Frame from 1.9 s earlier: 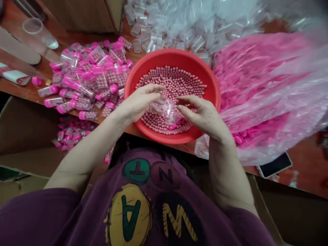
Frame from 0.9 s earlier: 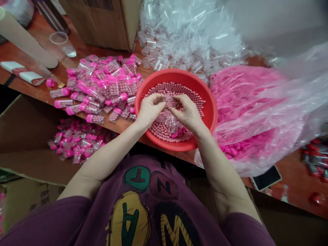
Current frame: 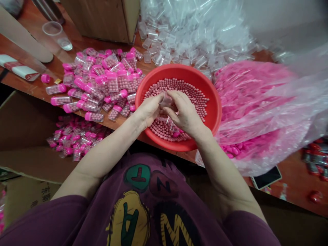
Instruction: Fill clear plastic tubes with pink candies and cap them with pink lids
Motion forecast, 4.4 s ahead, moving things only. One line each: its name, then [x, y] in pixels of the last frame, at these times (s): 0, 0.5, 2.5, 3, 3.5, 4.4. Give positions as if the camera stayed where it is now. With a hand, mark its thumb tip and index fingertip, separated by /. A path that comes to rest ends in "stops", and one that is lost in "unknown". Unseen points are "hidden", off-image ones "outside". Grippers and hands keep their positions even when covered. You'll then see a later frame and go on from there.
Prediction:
clear plastic tube: [165, 100] hidden hidden hidden hidden [169, 111]
left hand: [169, 90]/[173, 99] [144, 81]/[152, 82] unknown
right hand: [165, 106]/[161, 94] [170, 98]/[166, 98] unknown

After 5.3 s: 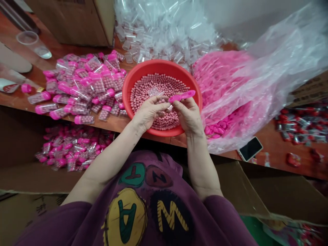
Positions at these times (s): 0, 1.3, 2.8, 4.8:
clear plastic tube: [165, 105] [168, 106] [164, 108] [102, 66]
pink plastic lid: [179, 97] [173, 100] [168, 100] [103, 58]
left hand: [174, 103]/[168, 99] [172, 106]/[171, 101] [170, 101]/[167, 102] [112, 65]/[106, 56]
right hand: [175, 99]/[173, 98] [177, 100]/[173, 98] [157, 110]/[164, 93] [175, 98]/[171, 95]

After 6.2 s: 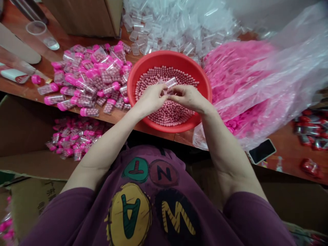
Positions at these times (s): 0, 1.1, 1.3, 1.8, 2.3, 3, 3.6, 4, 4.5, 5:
clear plastic tube: [167, 93] [160, 105] [159, 107] [175, 86] [171, 99] [177, 103] [170, 96] [174, 101] [171, 106] [173, 100]
left hand: [166, 96]/[170, 92] [155, 74]/[155, 75] [153, 72]/[152, 74] [170, 86]/[173, 84] [171, 94]/[176, 91] [180, 111]/[185, 97] [174, 104]/[177, 89] [171, 107]/[179, 96] [171, 105]/[179, 99] [172, 108]/[178, 94]
right hand: [165, 96]/[165, 95] [172, 104]/[170, 102] [159, 108]/[155, 108] [162, 93]/[171, 74] [178, 100]/[171, 91] [181, 103]/[179, 96] [191, 95]/[187, 88] [175, 106]/[176, 95] [169, 113]/[176, 107] [177, 100]/[179, 99]

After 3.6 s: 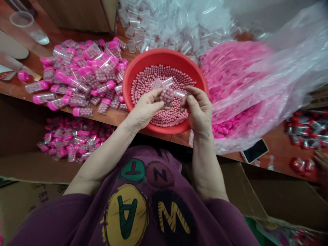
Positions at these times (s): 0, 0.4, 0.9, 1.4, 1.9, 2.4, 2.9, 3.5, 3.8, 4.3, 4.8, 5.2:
clear plastic tube: [167, 96] [171, 101] [168, 106] [170, 100] [171, 101] [172, 100] [172, 101] [170, 100] [169, 102] [169, 102] [172, 105] [173, 105]
left hand: [171, 104]/[174, 89] [168, 107]/[176, 96] [168, 106]/[176, 99] [168, 109]/[175, 94] [170, 111]/[173, 93] [170, 105]/[175, 93] [171, 106]/[172, 95] [171, 106]/[170, 96] [173, 104]/[169, 97] [171, 95]/[169, 96] [174, 104]/[173, 100] [180, 97]/[178, 98]
right hand: [188, 96]/[184, 88] [172, 106]/[173, 96] [166, 113]/[173, 107] [174, 100]/[176, 99] [177, 98]/[178, 97] [177, 98]/[177, 96] [177, 99]/[178, 98] [175, 101]/[175, 101] [173, 103]/[174, 103] [175, 103]/[175, 98] [182, 96]/[179, 86] [197, 94]/[180, 91]

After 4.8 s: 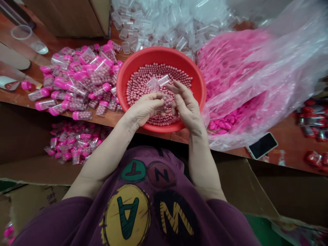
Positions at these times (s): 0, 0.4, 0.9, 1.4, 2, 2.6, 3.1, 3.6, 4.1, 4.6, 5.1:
clear plastic tube: [166, 103] [167, 102] [165, 101] [158, 101] [163, 103] [166, 101] [167, 99] [166, 101] [165, 100] [160, 101] [159, 98]
pink plastic lid: hidden hidden hidden hidden [226, 128] [171, 94] [175, 92] [172, 96] [172, 94] [165, 94] [169, 91]
left hand: [168, 101]/[167, 98] [173, 93]/[172, 95] [166, 91]/[165, 93] [167, 92]/[161, 98] [169, 92]/[164, 96] [174, 99]/[170, 95] [172, 98]/[170, 92] [173, 99]/[171, 94] [173, 97]/[171, 93] [168, 95]/[165, 93] [168, 92]/[165, 91]
right hand: [175, 93]/[172, 82] [188, 89]/[173, 88] [168, 102]/[163, 95] [257, 111]/[245, 108] [224, 127]/[227, 122] [181, 103]/[174, 89] [177, 98]/[174, 93] [177, 99]/[174, 93] [175, 97]/[173, 92] [168, 101]/[161, 92] [176, 93]/[180, 79]

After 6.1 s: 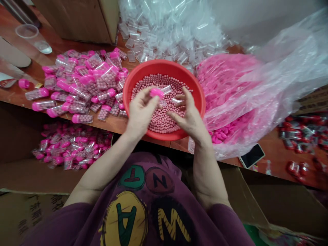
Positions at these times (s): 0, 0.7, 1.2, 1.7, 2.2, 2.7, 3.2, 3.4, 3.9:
clear plastic tube: hidden [157, 96] [163, 102] [155, 94] [163, 94] [162, 106] [161, 106] [161, 107] [164, 104]
left hand: [159, 90]/[153, 85] [156, 100]/[159, 91] [162, 102]/[160, 104] [137, 83]/[140, 83] [158, 92]/[158, 89] [165, 95]/[166, 99] [165, 95]/[167, 102] [165, 96]/[167, 102] [164, 98]/[168, 98]
right hand: [167, 111]/[175, 88] [161, 103]/[160, 99] [163, 107]/[161, 95] [152, 107]/[148, 107] [154, 99]/[158, 91] [166, 108]/[165, 100] [165, 111]/[166, 100] [162, 111]/[165, 105] [172, 100]/[173, 96]

